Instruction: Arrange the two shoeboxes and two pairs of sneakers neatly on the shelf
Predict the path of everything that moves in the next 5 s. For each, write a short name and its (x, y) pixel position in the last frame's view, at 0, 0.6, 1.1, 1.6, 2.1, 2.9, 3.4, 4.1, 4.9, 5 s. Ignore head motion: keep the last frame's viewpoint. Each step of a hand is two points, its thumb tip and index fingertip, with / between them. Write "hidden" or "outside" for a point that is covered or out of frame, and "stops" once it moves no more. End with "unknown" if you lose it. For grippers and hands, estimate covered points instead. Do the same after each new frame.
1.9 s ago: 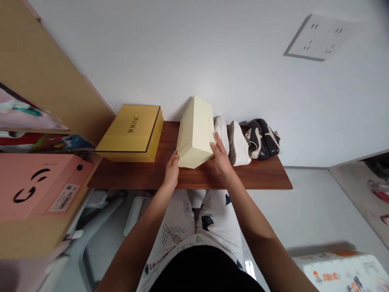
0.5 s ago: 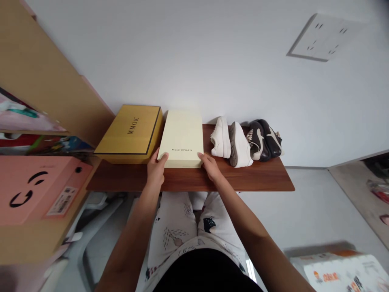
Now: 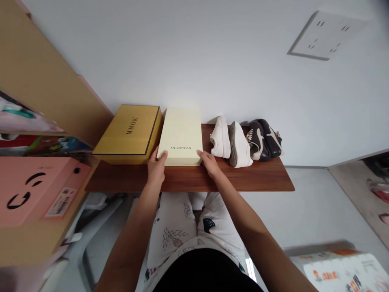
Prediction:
white sneaker: (221, 138) (221, 138) (222, 137) (222, 138) (215, 135) (213, 136) (212, 139) stops
white sneaker: (239, 146) (239, 146) (240, 145) (236, 142) (232, 138) stops
left hand: (167, 151)/(162, 145) (193, 180)/(180, 168) (226, 157)/(211, 146) (229, 158)/(223, 148) (222, 153)/(221, 146) (225, 153)/(224, 146) unknown
right hand: (199, 152)/(194, 155) (248, 160)/(241, 155) (241, 166)/(247, 158) unknown

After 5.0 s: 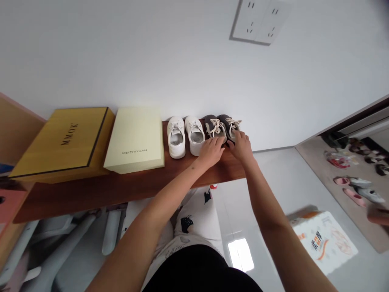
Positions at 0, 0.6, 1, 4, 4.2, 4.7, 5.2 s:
black sneaker with cream laces: (215, 131) (223, 138) stops
left hand: (222, 151)/(222, 142) (119, 188)/(117, 183) (134, 158)/(107, 153) (156, 193)/(155, 183) (104, 200)/(99, 193) unknown
right hand: (229, 143)/(232, 134) (169, 184)/(168, 180) (156, 157)/(153, 158) (244, 137)/(241, 141) (244, 134)/(246, 137) (64, 171)/(89, 159) (89, 211)/(96, 208)

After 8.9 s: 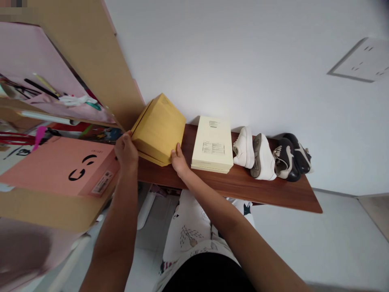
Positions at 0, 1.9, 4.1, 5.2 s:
right hand: (172, 148)/(178, 144) (170, 149)/(175, 148) (229, 157)/(224, 156) (227, 148)/(232, 139)

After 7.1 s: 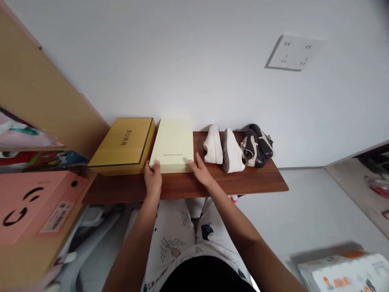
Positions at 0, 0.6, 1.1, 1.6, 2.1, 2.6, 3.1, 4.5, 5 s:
white sneaker: (213, 145) (214, 144) (212, 141) (206, 142) (205, 142) (204, 143) stops
white sneaker: (232, 152) (232, 150) (232, 147) (224, 144) stops
black sneaker with cream laces: (252, 149) (252, 149) (252, 149) (252, 149) (252, 149) (252, 149) (251, 147) (243, 141) (245, 141)
left hand: (157, 163)/(152, 159) (217, 162)/(205, 152) (220, 158)/(214, 151) (213, 161)/(212, 152) (210, 159)/(210, 152) (209, 159)/(209, 152) (241, 161)/(238, 151) (253, 159)/(252, 154) (255, 160)/(257, 152)
right hand: (191, 161)/(196, 153) (233, 171)/(241, 161) (229, 168)/(234, 160) (226, 164)/(226, 154) (223, 163)/(222, 153) (222, 164)/(221, 152) (261, 147)/(263, 143) (258, 158)/(259, 152) (258, 157)/(258, 151)

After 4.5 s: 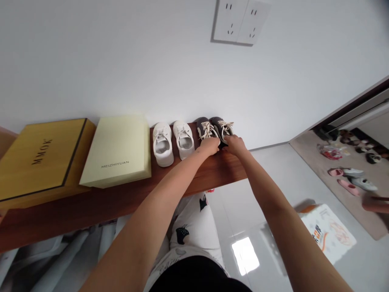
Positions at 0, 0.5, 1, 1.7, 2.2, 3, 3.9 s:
yellow MMOK shoebox: (40, 161) (40, 161) (40, 161) (41, 164) (11, 156) (57, 164) (47, 164)
cream shoebox: (118, 152) (118, 152) (118, 152) (118, 152) (117, 151) (121, 156) (126, 153)
left hand: (218, 151)/(217, 146) (219, 154)/(220, 144) (137, 218)/(138, 226) (16, 194)/(23, 202) (38, 187)/(10, 193) (84, 200)/(86, 199) (72, 199)/(73, 200)
right hand: (224, 149)/(225, 143) (224, 148)/(224, 142) (195, 194)/(196, 187) (89, 243)/(86, 238) (122, 183)/(119, 170) (118, 172)/(132, 144) (129, 178)/(133, 180)

